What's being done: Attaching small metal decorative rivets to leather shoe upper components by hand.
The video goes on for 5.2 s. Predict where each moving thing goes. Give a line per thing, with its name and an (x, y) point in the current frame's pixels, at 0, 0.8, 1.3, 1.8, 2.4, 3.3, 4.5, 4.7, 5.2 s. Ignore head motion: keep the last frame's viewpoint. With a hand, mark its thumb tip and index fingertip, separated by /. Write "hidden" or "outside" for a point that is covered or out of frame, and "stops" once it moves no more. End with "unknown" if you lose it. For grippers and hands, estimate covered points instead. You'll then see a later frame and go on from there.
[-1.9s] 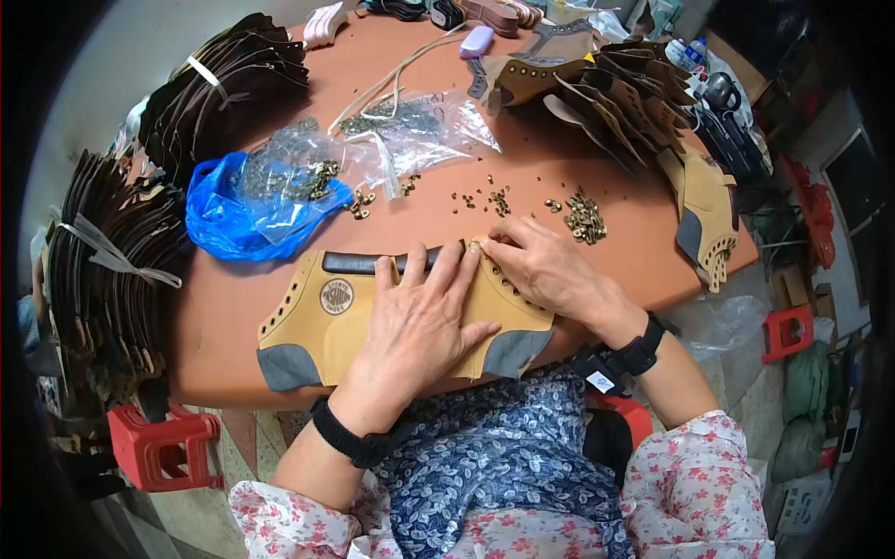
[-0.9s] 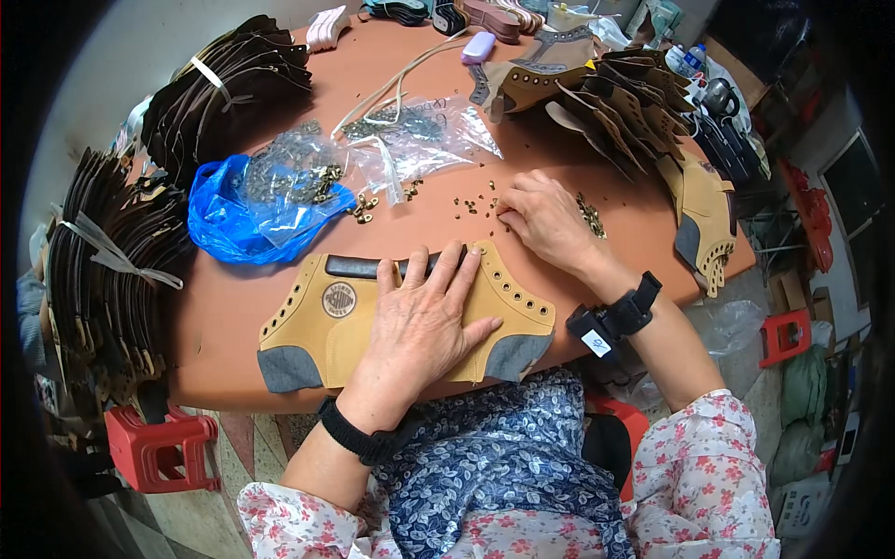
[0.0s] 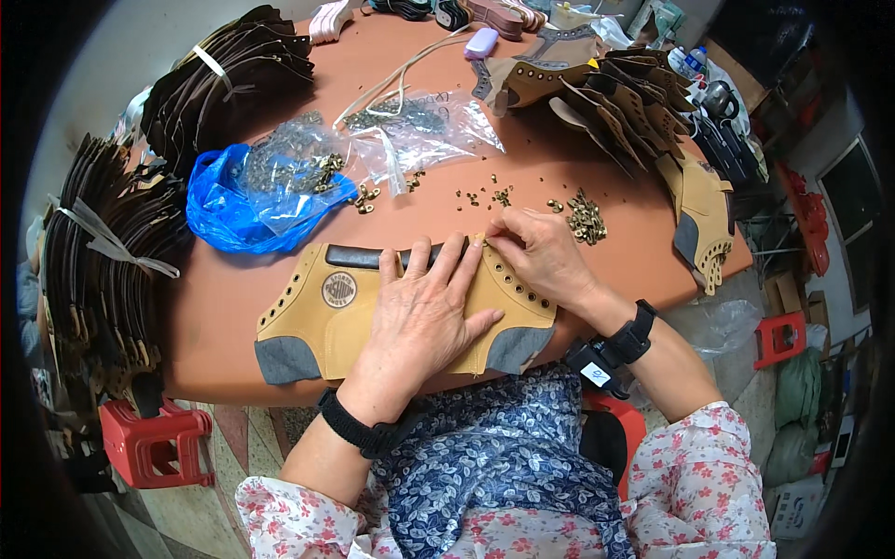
small brass lace hook: hidden hidden hidden hidden hidden hidden (560, 209) (539, 224) (490, 259)
right hand: (494, 238)/(495, 230) (495, 238)/(496, 231) (500, 257)/(494, 245) (502, 245)/(495, 230) (494, 264)/(490, 244) outside (535, 212)/(545, 211) (493, 255)/(500, 248) (504, 262)/(505, 253)

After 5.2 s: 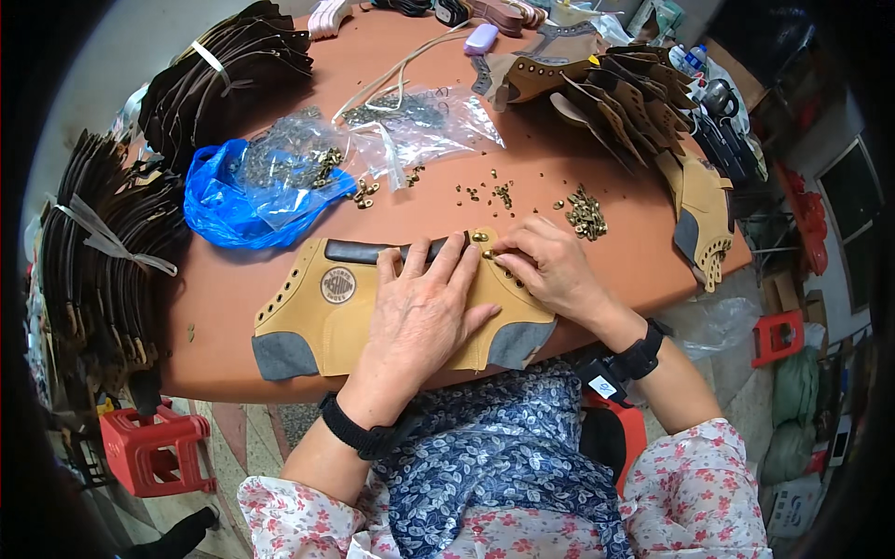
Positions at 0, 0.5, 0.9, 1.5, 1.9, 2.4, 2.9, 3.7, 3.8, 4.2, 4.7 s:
right hand: (502, 257)/(503, 248) (499, 258)/(504, 249) (501, 261)/(505, 249) (487, 258)/(492, 247) (507, 255)/(503, 243) (503, 262)/(498, 251) (501, 254)/(498, 247) (506, 216)/(507, 209) stops

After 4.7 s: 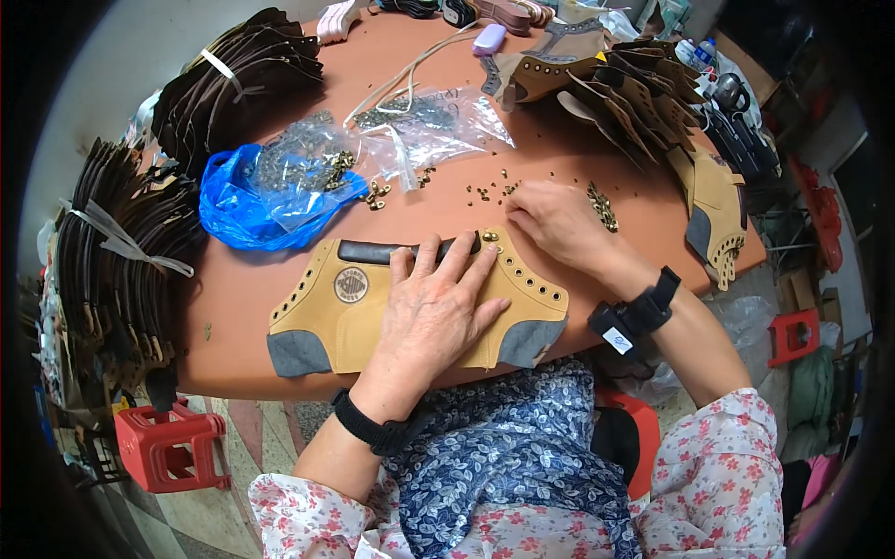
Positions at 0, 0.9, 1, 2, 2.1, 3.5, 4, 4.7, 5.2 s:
right hand: (514, 214)/(514, 208) (512, 258)/(506, 247) (513, 259)/(506, 247) (510, 273)/(505, 243) (506, 280)/(503, 245) (508, 250)/(508, 241) (489, 233)/(484, 221) (505, 236)/(501, 226) (500, 260)/(494, 239)

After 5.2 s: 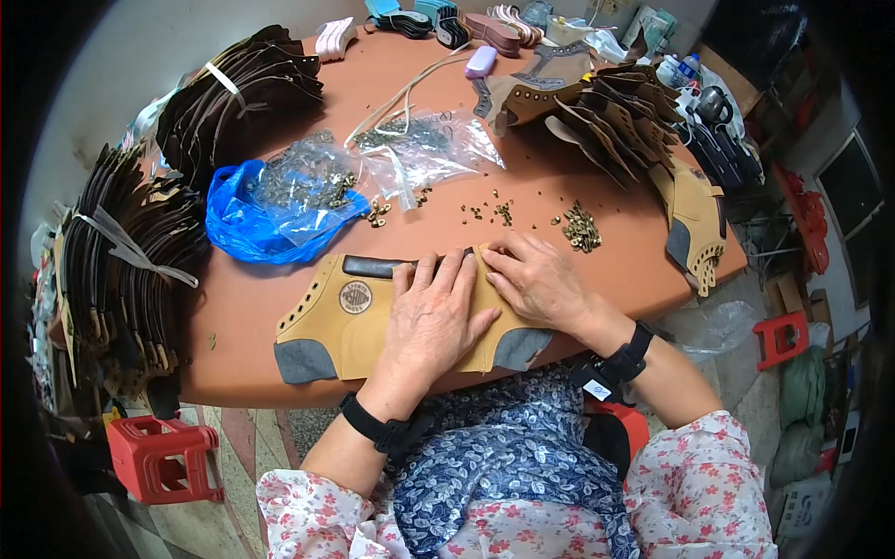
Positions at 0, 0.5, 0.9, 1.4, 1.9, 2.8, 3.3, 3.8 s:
tan leather shoe upper with round logo: (415, 317) (415, 317) (415, 317) (415, 317) (415, 317) (415, 317) (410, 319) (461, 317)
left hand: (491, 311)/(468, 258) (493, 313)/(469, 258) (492, 308)/(469, 257) (493, 308)/(469, 256) (492, 308)/(468, 257) (490, 310)/(469, 258) (433, 374)/(450, 310) (487, 367)/(501, 310)
right hand: (493, 275)/(487, 255) (493, 276)/(488, 255) (497, 295)/(491, 261) (497, 297)/(494, 260) (499, 294)/(501, 261) (490, 286)/(491, 249) (502, 286)/(497, 251) (513, 293)/(506, 258)

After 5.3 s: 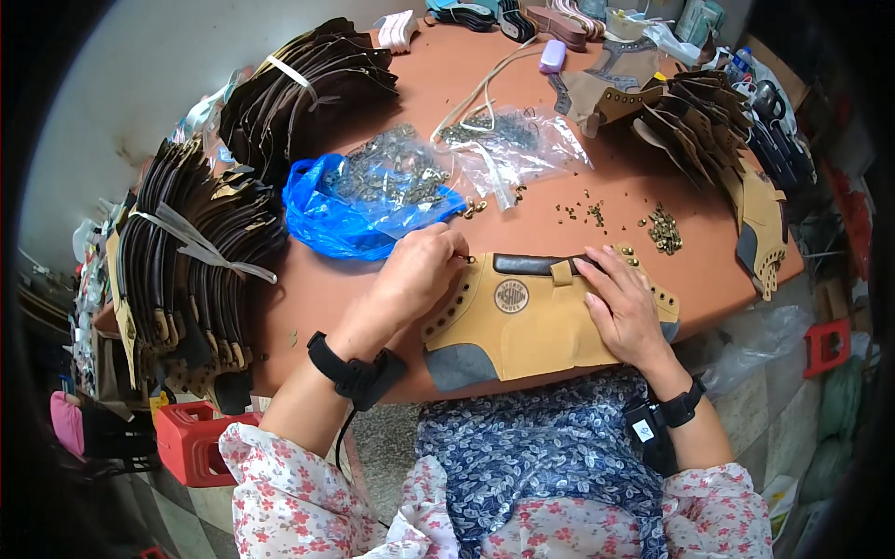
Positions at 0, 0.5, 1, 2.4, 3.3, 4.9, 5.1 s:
left hand: (458, 261)/(458, 253) (462, 263)/(464, 256) (456, 276)/(463, 260) (463, 262)/(460, 255) (489, 320)/(468, 264) (498, 325)/(470, 266) (499, 323)/(473, 261)
right hand: (590, 299)/(581, 263) (589, 299)/(581, 264) (499, 311)/(494, 263) (485, 310)/(482, 266) (487, 306)/(483, 263) (496, 247)/(503, 242) (487, 253)/(494, 247)

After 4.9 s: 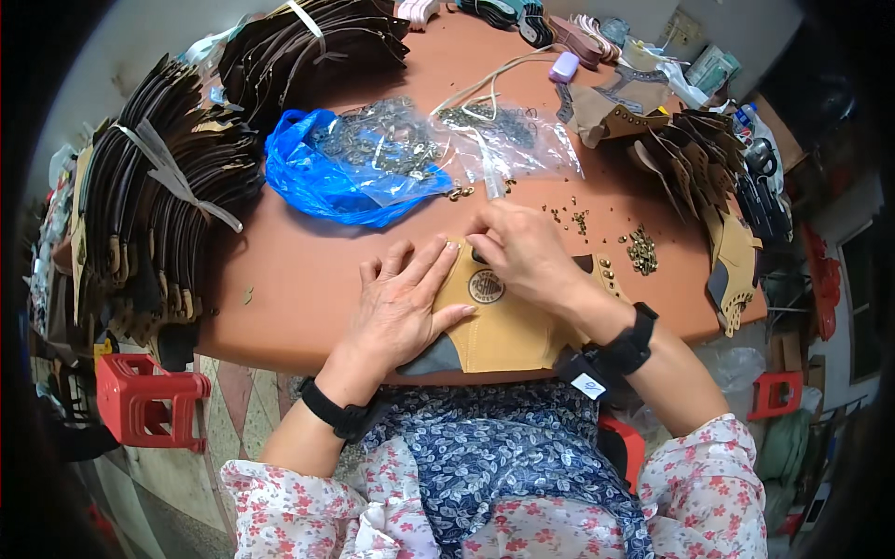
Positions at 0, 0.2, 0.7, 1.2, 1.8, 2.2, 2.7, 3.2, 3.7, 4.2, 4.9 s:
right hand: (479, 234)/(486, 230) (467, 239)/(474, 235) (467, 241)/(473, 239) (464, 243)/(469, 242) (469, 249)/(466, 242) (465, 245)/(467, 242) (464, 248)/(470, 246) (461, 244)/(469, 242) (463, 241)/(469, 239) (464, 243)/(470, 241) (466, 258)/(463, 253)

